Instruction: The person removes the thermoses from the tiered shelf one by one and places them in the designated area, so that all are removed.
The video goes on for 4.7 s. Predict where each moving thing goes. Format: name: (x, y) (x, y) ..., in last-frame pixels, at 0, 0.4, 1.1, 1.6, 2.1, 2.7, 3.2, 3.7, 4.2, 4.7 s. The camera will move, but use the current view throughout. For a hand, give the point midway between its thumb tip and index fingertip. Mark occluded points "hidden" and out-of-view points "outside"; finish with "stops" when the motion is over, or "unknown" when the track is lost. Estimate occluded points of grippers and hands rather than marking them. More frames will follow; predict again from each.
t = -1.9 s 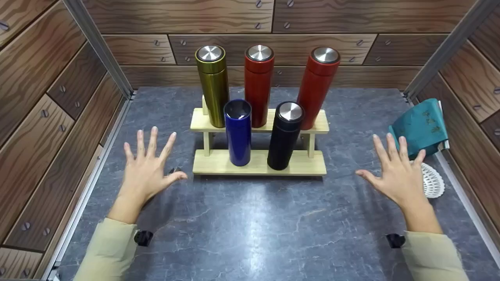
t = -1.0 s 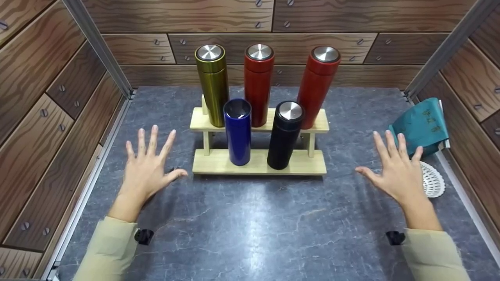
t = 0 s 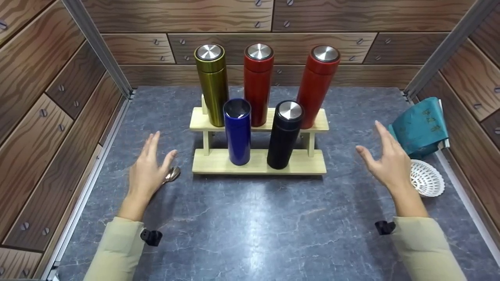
red thermos: (316, 87) (316, 87) (316, 87) (316, 87) (316, 86) (316, 87) (325, 86) (351, 80) (367, 86) (355, 104)
left hand: (178, 145) (183, 152) (195, 156) (202, 163) (205, 167) stops
right hand: (369, 140) (366, 130) (342, 104) (334, 89) (325, 81) (322, 81) (332, 78) (360, 72) (376, 78) (364, 97)

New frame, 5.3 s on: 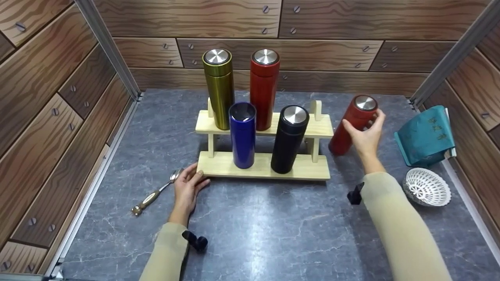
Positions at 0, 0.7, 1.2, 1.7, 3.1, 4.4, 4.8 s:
right hand: (362, 119) (364, 119) (376, 107) (376, 95) (311, 76) (271, 75) (268, 75)

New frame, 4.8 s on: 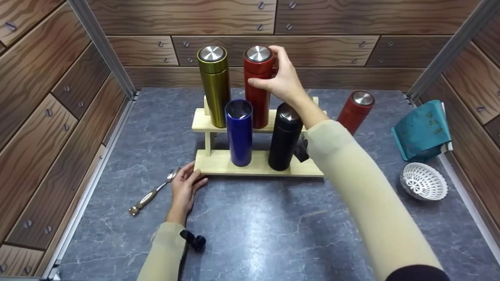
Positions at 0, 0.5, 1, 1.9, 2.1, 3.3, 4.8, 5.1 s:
red thermos: (258, 87) (264, 83) (284, 80) (316, 87) (323, 92) (368, 115) (378, 128) (375, 128)
right hand: (264, 71) (272, 68) (293, 65) (324, 72) (332, 76) (387, 101) (394, 115) (393, 115)

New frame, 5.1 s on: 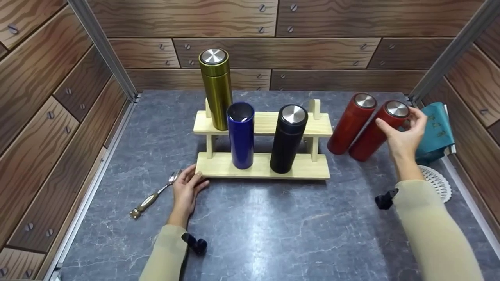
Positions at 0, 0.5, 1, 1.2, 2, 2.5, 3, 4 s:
right hand: (395, 118) (392, 117) (401, 121) (406, 122) (425, 113) (402, 103) (367, 99) (307, 81)

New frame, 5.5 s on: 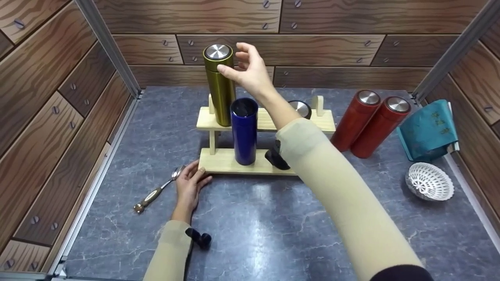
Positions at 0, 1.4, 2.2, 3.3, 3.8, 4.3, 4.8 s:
olive-gold thermos: (221, 86) (226, 84) (251, 79) (299, 79) (317, 85) (336, 89) (352, 99)
right hand: (236, 64) (231, 70) (255, 62) (306, 61) (326, 66) (350, 74) (369, 81)

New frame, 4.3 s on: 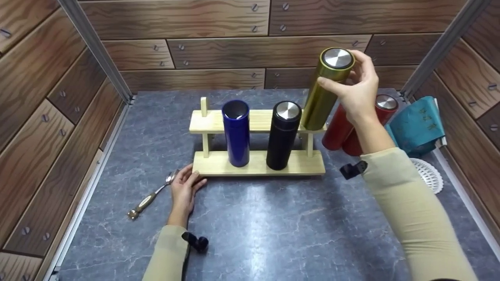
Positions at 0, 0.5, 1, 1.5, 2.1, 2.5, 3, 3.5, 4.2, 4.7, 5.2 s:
olive-gold thermos: (326, 89) (342, 98) (359, 111) (368, 129) (388, 142) (397, 143) (399, 138) (395, 136) stops
right hand: (338, 73) (356, 80) (373, 96) (384, 114) (404, 127) (414, 128) (417, 124) (412, 122) (414, 122) (417, 131) (418, 136)

